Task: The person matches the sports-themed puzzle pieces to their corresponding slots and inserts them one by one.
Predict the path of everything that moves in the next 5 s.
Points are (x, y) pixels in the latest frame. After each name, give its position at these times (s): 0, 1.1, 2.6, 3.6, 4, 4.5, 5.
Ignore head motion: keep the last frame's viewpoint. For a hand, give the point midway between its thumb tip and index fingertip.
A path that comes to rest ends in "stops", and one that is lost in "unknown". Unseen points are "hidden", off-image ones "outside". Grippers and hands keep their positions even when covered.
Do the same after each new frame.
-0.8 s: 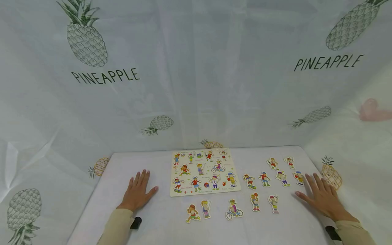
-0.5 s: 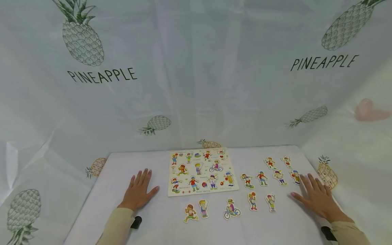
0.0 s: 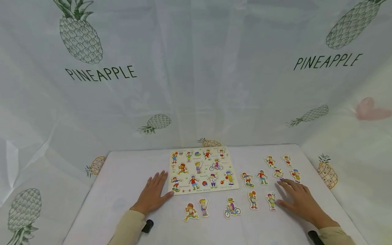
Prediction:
volleyball player puzzle piece with raised arms: (271, 201) (269, 198) (229, 176) (204, 164) (198, 160) (193, 156) (189, 156)
right hand: (281, 196) (272, 200) (229, 176) (203, 164) (198, 160) (193, 157) (190, 157)

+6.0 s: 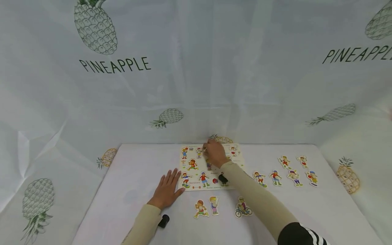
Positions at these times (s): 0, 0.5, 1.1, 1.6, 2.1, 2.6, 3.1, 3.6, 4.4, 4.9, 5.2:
basketball player puzzle piece: (269, 205) (269, 205) (269, 205) (269, 205) (269, 205) (269, 205) (269, 205) (272, 205) (270, 204) (264, 193) (256, 185)
right hand: (204, 154) (222, 158) (236, 165) (244, 170) (253, 179) (261, 189) (267, 201) (269, 207) (269, 205) (261, 195) (253, 188)

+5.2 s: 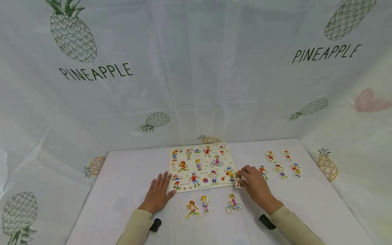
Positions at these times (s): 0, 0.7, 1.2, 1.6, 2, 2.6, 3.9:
basketball player puzzle piece: (238, 179) (220, 171) (204, 164) (195, 159) (188, 156) (180, 155) (174, 155)
right hand: (241, 184) (220, 174) (204, 164) (194, 161) (186, 157) (179, 158) (173, 156)

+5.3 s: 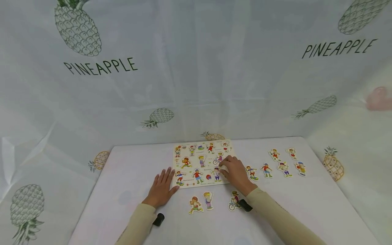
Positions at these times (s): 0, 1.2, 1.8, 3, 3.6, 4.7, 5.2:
cyclist puzzle piece: (236, 201) (236, 201) (236, 201) (233, 183) (226, 164) (220, 158) (220, 158)
right hand: (221, 172) (237, 206) (237, 206) (235, 186) (227, 166) (219, 160) (220, 162)

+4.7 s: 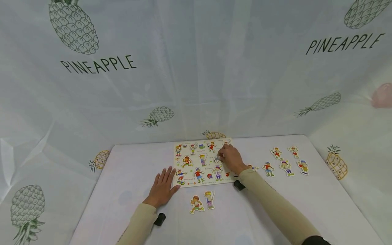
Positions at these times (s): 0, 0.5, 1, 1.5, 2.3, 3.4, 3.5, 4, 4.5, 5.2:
blonde girl in purple puzzle piece: (209, 199) (209, 199) (209, 199) (209, 199) (210, 200) (215, 194) (216, 192) (219, 176) (214, 166) (204, 160)
right hand: (220, 159) (221, 161) (222, 171) (217, 190) (210, 205) (215, 197) (216, 195) (219, 179) (215, 166) (205, 162)

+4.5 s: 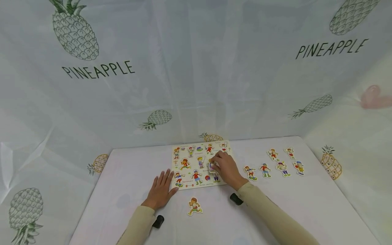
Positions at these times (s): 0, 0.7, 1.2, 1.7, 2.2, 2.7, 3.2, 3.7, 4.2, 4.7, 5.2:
blonde girl in purple puzzle piece: (211, 167) (202, 162) (201, 161) (201, 161) (200, 161) (200, 161) (200, 161) (200, 161) (200, 161) (200, 161) hidden
running child puzzle piece: (195, 206) (195, 206) (195, 206) (195, 206) (195, 206) (195, 206) (195, 206) (194, 206) (194, 204) (191, 187) (188, 171)
right hand: (212, 168) (202, 163) (200, 163) (200, 166) (196, 187) (194, 206) (194, 210) (193, 210) (193, 207) (191, 189) (187, 171)

